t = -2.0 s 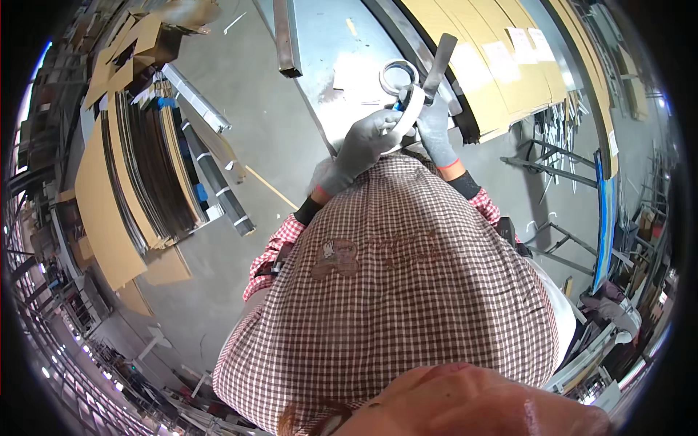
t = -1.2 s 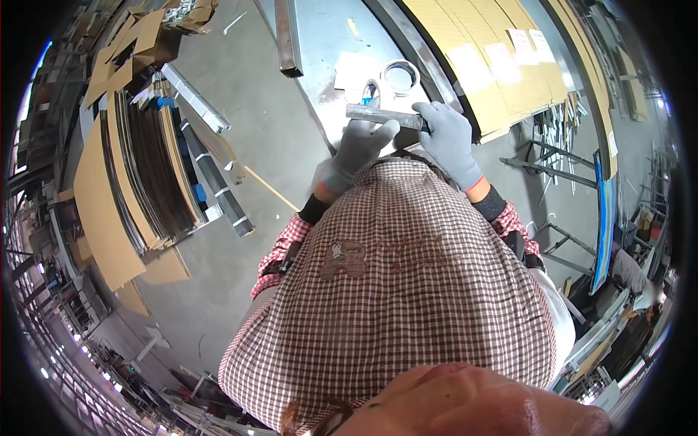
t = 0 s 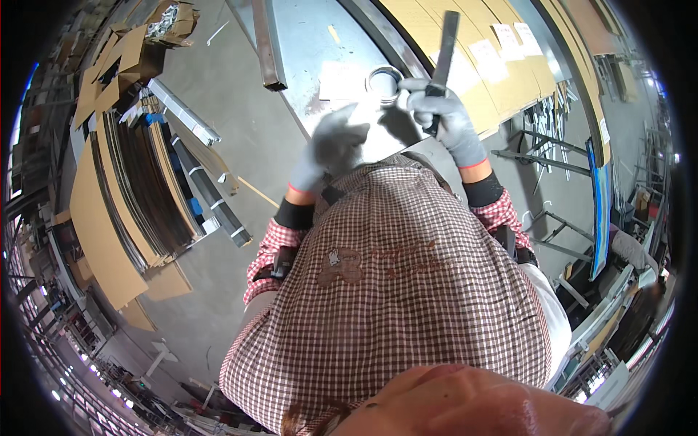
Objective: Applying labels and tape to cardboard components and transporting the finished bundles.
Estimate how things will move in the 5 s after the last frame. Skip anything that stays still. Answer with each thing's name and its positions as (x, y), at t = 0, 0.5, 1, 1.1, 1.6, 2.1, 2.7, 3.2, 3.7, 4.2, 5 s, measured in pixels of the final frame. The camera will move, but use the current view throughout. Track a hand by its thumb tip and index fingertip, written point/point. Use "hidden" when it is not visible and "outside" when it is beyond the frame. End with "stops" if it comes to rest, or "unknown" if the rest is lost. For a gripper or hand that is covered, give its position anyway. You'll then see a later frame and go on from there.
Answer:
narrow white tape roll: (358, 116) (311, 41) (306, 43) stops
white tape roll, split-off section: (384, 84) (384, 84) (389, 91) (399, 98) (404, 117) (403, 123) (406, 120) (409, 119) (381, 91) (370, 88) (360, 88)
white tape roll with blue core: (384, 87) (384, 87) (398, 95) (409, 102) (414, 123) (414, 130) (417, 127) (418, 125) (395, 92) (385, 89) (375, 88)
flat steel knife with black handle: (444, 63) (477, 119) (472, 112) (453, 120) (452, 101) (450, 78) (455, 87) (448, 96) (407, 110) (397, 117) (398, 114)
left hand: (359, 127)/(362, 121) (340, 42)/(329, 41) (393, 107)/(394, 101) (399, 120)/(400, 112) (399, 153)/(401, 135) (392, 161)/(395, 149) (389, 150)/(404, 133) (404, 150)/(413, 133) (394, 127)/(403, 111) (386, 121)/(392, 118) (387, 111)/(385, 102)
right hand: (419, 98)/(405, 87) (450, 144)/(447, 136) (444, 136)/(447, 120) (435, 125)/(443, 104) (416, 108)/(414, 81) (408, 106)/(404, 85) (418, 106)/(417, 87) (423, 112)/(418, 88) (431, 123)/(426, 106) (432, 128)/(431, 123) (432, 129)/(429, 128)

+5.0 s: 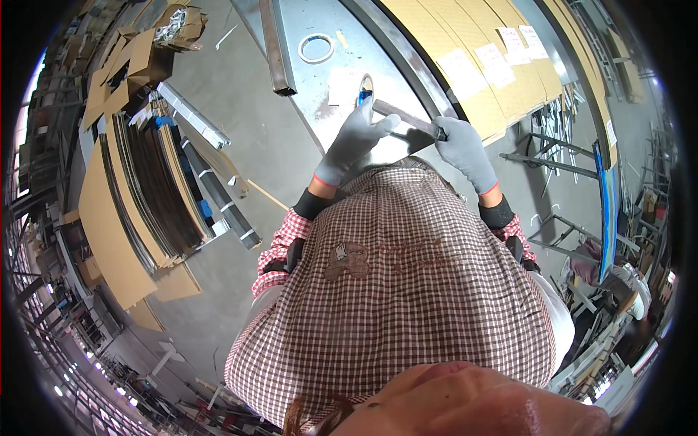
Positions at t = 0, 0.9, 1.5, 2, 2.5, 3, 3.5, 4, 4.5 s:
white tape roll, split-off section: (371, 94) (373, 101) (368, 97) (310, 37) (304, 47) stops
white tape roll with blue core: (385, 94) (380, 96) (386, 96) (420, 86) (434, 86) (413, 94) (409, 109) (405, 112) (397, 124)
flat steel knife with black handle: (408, 119) (365, 93) (439, 87) (442, 80) (450, 119) (468, 115) (439, 79) (443, 70) (428, 84)
left hand: (397, 117)/(395, 107) (388, 125)/(384, 127) (376, 103)/(386, 98) (328, 48)/(323, 45) (395, 65)/(404, 58) (399, 113)/(408, 100) (385, 126)/(393, 118) (389, 132)/(396, 125) (374, 149)/(385, 140)
right hand: (441, 134)/(438, 133) (401, 113)/(401, 76) (406, 113)/(406, 102) (412, 108)/(418, 102) (432, 124)/(432, 104) (434, 108)/(432, 93) (409, 98)/(410, 88) (409, 100)/(408, 84) (396, 108)/(401, 97)

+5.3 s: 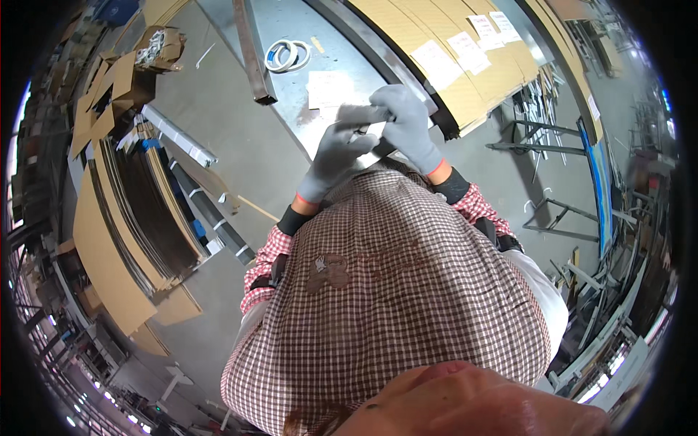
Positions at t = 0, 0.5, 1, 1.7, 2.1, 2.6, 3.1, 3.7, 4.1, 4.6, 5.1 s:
white tape roll with blue core: (373, 128) (394, 117) (388, 110) (394, 123) (360, 107) (357, 109) (350, 111) (361, 126) (477, 136) (563, 181) (564, 152)
flat steel knife with black handle: (365, 113) (406, 77) (387, 155) (416, 82) (370, 125) (368, 118) (363, 118) (362, 76) (360, 82) stops
left hand: (371, 138)/(380, 130) (379, 138)/(393, 133) (377, 130)/(392, 122) (382, 135)/(394, 131) (370, 131)/(372, 110) (368, 129)/(364, 117) (361, 131)/(358, 140) (357, 131)/(364, 139) (463, 125)/(463, 119) (554, 174)/(553, 169) (550, 150)/(550, 150)
right hand: (372, 116)/(377, 100) (391, 99)/(389, 114) (378, 124)/(375, 124) (385, 109)/(396, 105) (396, 133)/(393, 122) (397, 131)/(393, 125) (391, 132)/(389, 128) (376, 103)/(374, 103) (492, 152)/(474, 156) (556, 189)/(557, 191) (563, 155)/(562, 151)

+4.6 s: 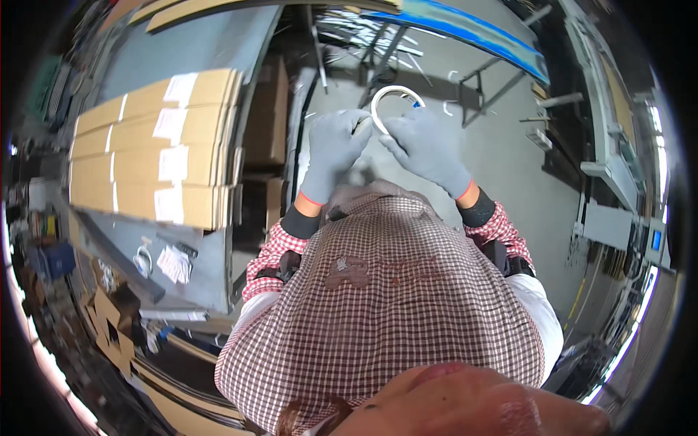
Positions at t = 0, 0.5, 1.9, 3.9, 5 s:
white tape roll with blue core: (397, 111) (380, 66) (389, 14) hidden (366, 4)
long labeled cardboard bundle: (262, 3) (262, 3) (295, 1) outside outside
left hand: (376, 121)/(373, 115) (363, 87)/(363, 88) (359, 53)/(353, 49) (365, 41)/(354, 37) outside
right hand: (393, 137)/(402, 133) (379, 75)/(376, 69) (365, 32)/(350, 10) (360, 11)/(359, 11) outside

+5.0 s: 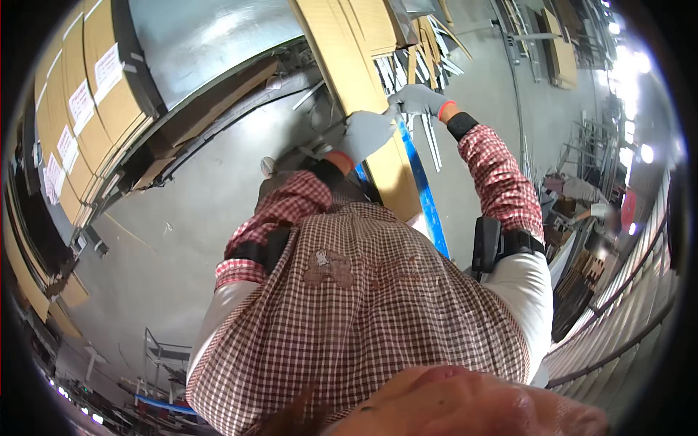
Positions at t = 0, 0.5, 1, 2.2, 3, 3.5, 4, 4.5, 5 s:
white tape roll with blue core: (397, 105) (419, 142) (390, 129) (417, 113) (442, 125) (409, 210) (189, 179) (55, 169) (59, 159)
long labeled cardboard bundle: (354, 87) (367, 107) (385, 181) (385, 181) (411, 181) (217, 95) (57, 62) hidden hidden
left hand: (401, 131)/(397, 110) (377, 160)/(371, 139) (372, 150)/(351, 115) (407, 126)/(405, 115) (371, 103)/(363, 91) outside (118, 203)/(115, 178) (128, 230)/(125, 225) (74, 183)/(88, 173)
right hand: (413, 109)/(411, 106) (419, 142)/(419, 137) (402, 140)/(386, 137) (384, 141)/(391, 111) (434, 120)/(435, 118) (394, 226)/(394, 195) outside (45, 176)/(39, 180) unknown

